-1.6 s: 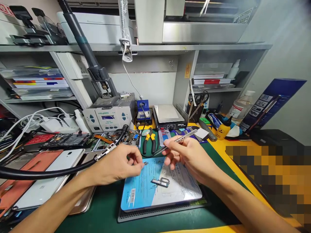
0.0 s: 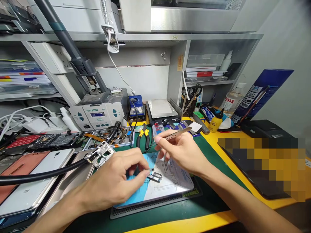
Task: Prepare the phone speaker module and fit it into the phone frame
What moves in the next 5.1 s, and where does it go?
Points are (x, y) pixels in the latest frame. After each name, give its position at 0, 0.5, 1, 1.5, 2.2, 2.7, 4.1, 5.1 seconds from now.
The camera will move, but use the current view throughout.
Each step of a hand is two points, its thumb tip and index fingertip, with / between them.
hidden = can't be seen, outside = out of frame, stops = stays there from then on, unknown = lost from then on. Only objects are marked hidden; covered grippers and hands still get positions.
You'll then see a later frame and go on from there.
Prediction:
metal tweezers: (174, 135) (171, 181) (166, 181) (178, 169) (173, 155) (170, 153) stops
small black speaker bracket: (155, 177) (154, 176) (147, 163) (146, 160) (146, 155) (146, 156) (145, 155) (146, 157)
tiny rectangular phone speaker: (151, 170) (146, 168) (140, 166) (143, 163) (146, 160) hidden hidden hidden
left hand: (145, 170)/(146, 175) (135, 153)/(134, 161) (143, 167)/(141, 180) (142, 165)/(142, 171) (145, 163)/(144, 166) (144, 164)/(144, 167) (142, 162)/(142, 166) (140, 167)/(138, 170)
right hand: (155, 137)/(155, 144) (162, 180)/(155, 178) (149, 173)/(142, 177) (146, 162)/(149, 160) (145, 157)/(151, 155) (143, 155)/(150, 153) (144, 156)/(145, 146) (144, 154)/(147, 149)

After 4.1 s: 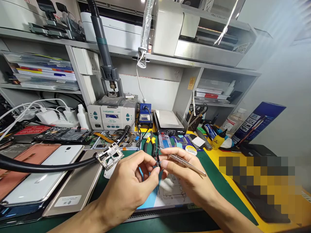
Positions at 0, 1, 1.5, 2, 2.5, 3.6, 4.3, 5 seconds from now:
left hand: (157, 168)/(157, 172) (154, 172)/(153, 175) (153, 167)/(155, 166) (153, 169)/(157, 164) (153, 168)/(158, 161) (154, 170)/(157, 167) (156, 164)/(153, 173) (154, 163)/(151, 174)
right hand: (163, 162)/(161, 153) (163, 160)/(163, 156) (166, 157)/(166, 154) (167, 157)/(167, 154) (164, 156)/(167, 154) (164, 158)/(166, 156) (163, 159)/(163, 162) (162, 160)/(162, 163)

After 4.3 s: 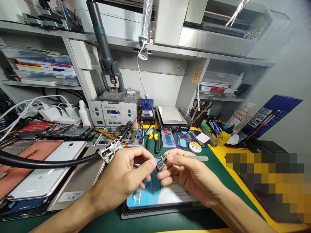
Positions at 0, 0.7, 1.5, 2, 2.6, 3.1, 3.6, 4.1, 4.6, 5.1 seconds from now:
metal tweezers: (187, 159) (186, 158) (193, 160) (191, 163) (214, 175) (210, 173) (202, 165) (203, 163) (207, 168) (204, 164)
tiny rectangular phone speaker: (161, 166) (160, 167) (160, 165) (156, 164) (154, 165) (155, 167) (155, 168) (156, 166) (156, 164) (157, 164)
left hand: (160, 161)/(156, 170) (158, 160)/(155, 171) (160, 169)/(161, 161) (153, 165)/(162, 159) (153, 166)/(157, 160) (156, 171)/(158, 162) (156, 171)/(156, 162) (157, 170)/(157, 161) (164, 169)/(160, 160) (165, 167)/(163, 166)
right hand: (166, 156)/(166, 159) (165, 157)/(165, 160) (169, 156)/(167, 153) (165, 158)/(162, 157) (184, 168)/(182, 161) (177, 165)/(179, 174) (178, 160)/(178, 173) (180, 158)/(180, 171) (178, 164)/(175, 173) (180, 160)/(179, 168)

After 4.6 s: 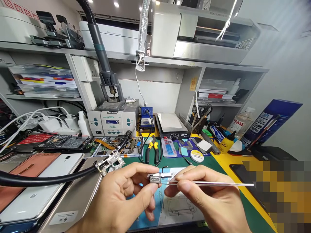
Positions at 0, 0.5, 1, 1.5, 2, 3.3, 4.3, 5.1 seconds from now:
metal tweezers: (208, 184) (205, 179) (206, 185) (212, 197) (218, 200) (221, 203) (223, 210) (226, 206)
small black speaker bracket: (158, 177) (158, 179) (158, 176) (159, 179) (158, 180) (160, 184) stops
tiny rectangular phone speaker: (155, 179) (156, 179) (156, 180) (157, 184) (156, 184) (158, 188) stops
left hand: (163, 185)/(159, 174) (164, 183)/(162, 180) (160, 186)/(159, 177) (152, 187)/(158, 180) (151, 189)/(157, 180) (153, 192)/(161, 185) (154, 191)/(162, 187) (153, 191)/(162, 183)
right hand: (177, 180)/(175, 190) (179, 175)/(179, 184) (178, 184)/(177, 196) (175, 193)/(172, 205) (178, 196)/(177, 191) (182, 199)/(181, 195) (179, 203)/(175, 197) (183, 200)/(181, 195)

